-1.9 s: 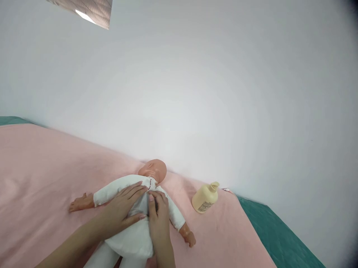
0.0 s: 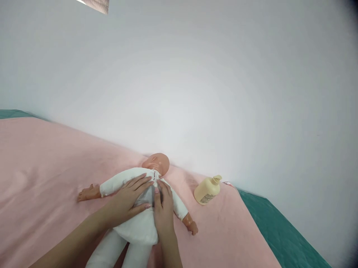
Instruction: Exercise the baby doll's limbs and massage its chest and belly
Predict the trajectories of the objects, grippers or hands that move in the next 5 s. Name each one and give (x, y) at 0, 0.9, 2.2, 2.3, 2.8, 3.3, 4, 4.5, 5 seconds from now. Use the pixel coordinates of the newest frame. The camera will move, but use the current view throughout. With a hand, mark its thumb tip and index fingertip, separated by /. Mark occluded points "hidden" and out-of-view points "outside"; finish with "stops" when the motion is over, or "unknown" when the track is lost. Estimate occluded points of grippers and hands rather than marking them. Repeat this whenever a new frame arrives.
left hand: (148, 202)/(153, 182) (148, 201)/(152, 188) (130, 230)/(141, 226) (131, 225)/(140, 226) (138, 215)/(142, 217) (147, 203)/(147, 201) (148, 202)/(151, 189) (155, 192)/(152, 189) (152, 190)/(154, 182)
right hand: (158, 187)/(156, 181) (156, 197)/(154, 189) (152, 232)/(137, 227) (152, 231)/(137, 228) (159, 219)/(145, 213) (159, 203)/(150, 199) (158, 191)/(152, 190) (156, 191)/(151, 188) (153, 192)/(153, 183)

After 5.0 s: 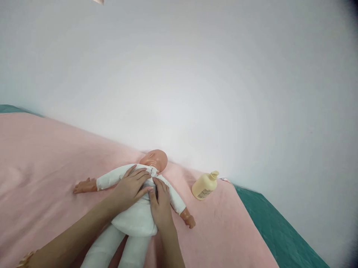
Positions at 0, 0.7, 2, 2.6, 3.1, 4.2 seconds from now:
right hand: (151, 187)/(152, 178) (151, 186)/(153, 176) (148, 228)/(140, 238) (150, 217)/(137, 225) (152, 206)/(140, 207) (156, 185)/(152, 181)

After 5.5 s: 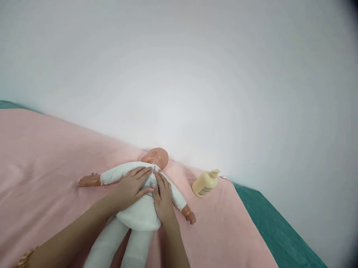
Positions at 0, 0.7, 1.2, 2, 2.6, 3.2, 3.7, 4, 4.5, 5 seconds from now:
left hand: (152, 187)/(153, 171) (152, 189)/(154, 181) (140, 220)/(128, 227) (137, 214)/(139, 219) (143, 204)/(141, 211) (150, 187)/(153, 184) (148, 189)/(149, 178) (148, 186)/(151, 174) stops
right hand: (154, 183)/(154, 173) (158, 184)/(155, 177) (148, 217)/(152, 226) (151, 213)/(148, 227) (155, 203)/(146, 213) (159, 186)/(153, 187) (156, 184)/(153, 182) (158, 182)/(155, 178) (156, 183)/(153, 178) (153, 184)/(154, 175)

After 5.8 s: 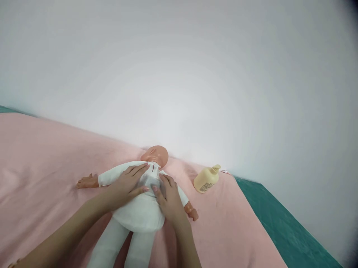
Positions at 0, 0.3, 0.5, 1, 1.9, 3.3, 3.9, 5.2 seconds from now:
right hand: (155, 186)/(157, 175) (159, 233)/(142, 233) (157, 231)/(143, 238) (159, 224)/(141, 224) (159, 206)/(143, 205) (156, 184)/(153, 177) (154, 183)/(153, 175) (159, 214)/(142, 216)

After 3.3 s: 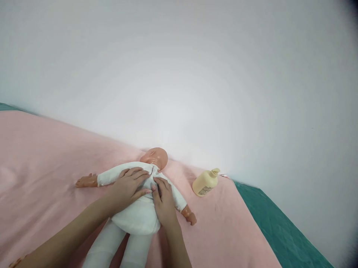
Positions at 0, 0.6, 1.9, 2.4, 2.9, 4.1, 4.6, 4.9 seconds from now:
left hand: (149, 187)/(150, 176) (148, 187)/(150, 175) (151, 223)/(146, 221) unknown
right hand: (154, 185)/(152, 178) (152, 185)/(151, 176) (157, 215)/(139, 217) (146, 224)/(135, 233) (150, 218)/(135, 225) (153, 209)/(140, 207) (155, 191)/(149, 184) (153, 189)/(150, 183)

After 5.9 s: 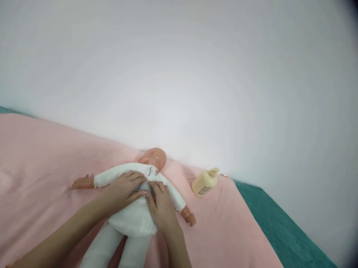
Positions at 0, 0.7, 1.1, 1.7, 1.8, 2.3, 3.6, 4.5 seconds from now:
left hand: (145, 190)/(147, 182) (145, 187)/(148, 176) (145, 187)/(147, 175) (145, 187)/(148, 174) (141, 181)/(146, 174) (121, 179)/(120, 188) (136, 216)/(135, 225) (141, 185)/(145, 182)
right hand: (149, 193)/(147, 183) (150, 187)/(149, 179) (149, 186)/(149, 178) (149, 186)/(150, 176) (150, 186)/(151, 176) (162, 181)/(162, 174) (153, 218)/(131, 221) (153, 189)/(150, 184)

